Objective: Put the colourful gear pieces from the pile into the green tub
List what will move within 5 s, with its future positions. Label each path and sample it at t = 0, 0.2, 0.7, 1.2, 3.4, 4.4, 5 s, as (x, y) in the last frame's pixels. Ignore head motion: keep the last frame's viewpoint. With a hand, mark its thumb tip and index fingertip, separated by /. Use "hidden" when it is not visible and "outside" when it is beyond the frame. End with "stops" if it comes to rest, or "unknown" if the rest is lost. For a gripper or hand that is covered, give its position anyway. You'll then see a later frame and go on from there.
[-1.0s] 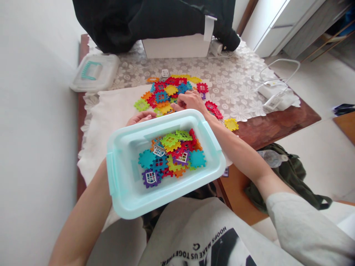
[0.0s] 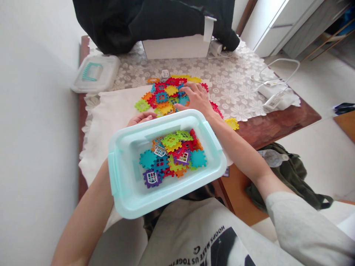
teal and orange gear bunch: hidden (182, 102) (184, 100) (185, 98) (198, 80) (186, 145) (186, 145)
right hand: (174, 104)/(179, 93) (177, 108)/(179, 94) (181, 102)/(180, 92) (182, 100)/(179, 91) (197, 73)/(192, 66) (185, 106)/(184, 96) (187, 107)/(182, 98)

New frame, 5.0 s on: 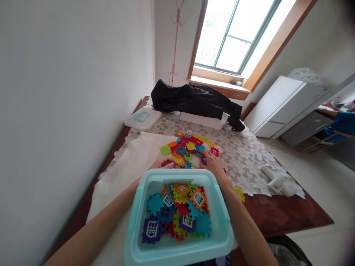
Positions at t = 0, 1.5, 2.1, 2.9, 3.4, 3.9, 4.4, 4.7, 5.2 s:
lime green gear piece: (165, 150) (165, 150) (164, 158) (160, 153) (156, 150) (162, 183) (155, 196) stops

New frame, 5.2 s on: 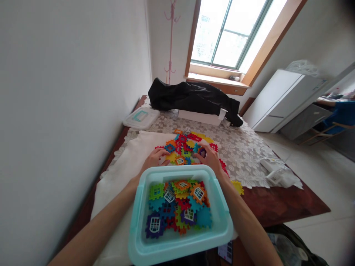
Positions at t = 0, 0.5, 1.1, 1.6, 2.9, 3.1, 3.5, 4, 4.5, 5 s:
purple, teal and orange gear bunch: (201, 153) (209, 162) (196, 187) stops
left hand: (168, 161)/(169, 157) (170, 165)/(171, 154) (169, 165)/(169, 155) (170, 166)/(171, 156) (170, 166)/(172, 156) (171, 165)/(171, 156) (167, 163)/(169, 156) (168, 165)/(168, 153) (165, 167)/(169, 156) (172, 166)/(175, 149)
right hand: (196, 154)/(198, 145) (212, 170)/(206, 152) (201, 157)/(195, 150) (191, 164)/(188, 150) (188, 164)/(186, 155) (189, 163)/(187, 155) (186, 164)/(187, 152) (181, 166)/(183, 149) (182, 162)/(182, 155) (181, 165)/(182, 148)

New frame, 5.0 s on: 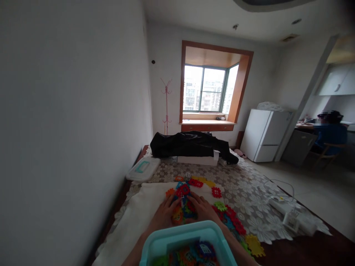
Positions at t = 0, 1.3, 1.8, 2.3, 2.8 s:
orange and blue gear bunch: (177, 217) (173, 216) (170, 214) (161, 210) (188, 250)
left hand: (178, 223)/(180, 199) (177, 223)/(171, 216) (172, 222)/(167, 217) (157, 213)/(160, 206) (156, 234)/(171, 224)
right hand: (188, 220)/(186, 197) (187, 225)/(185, 199) (188, 224)/(186, 201) (190, 220)/(185, 201) (188, 223)/(185, 205)

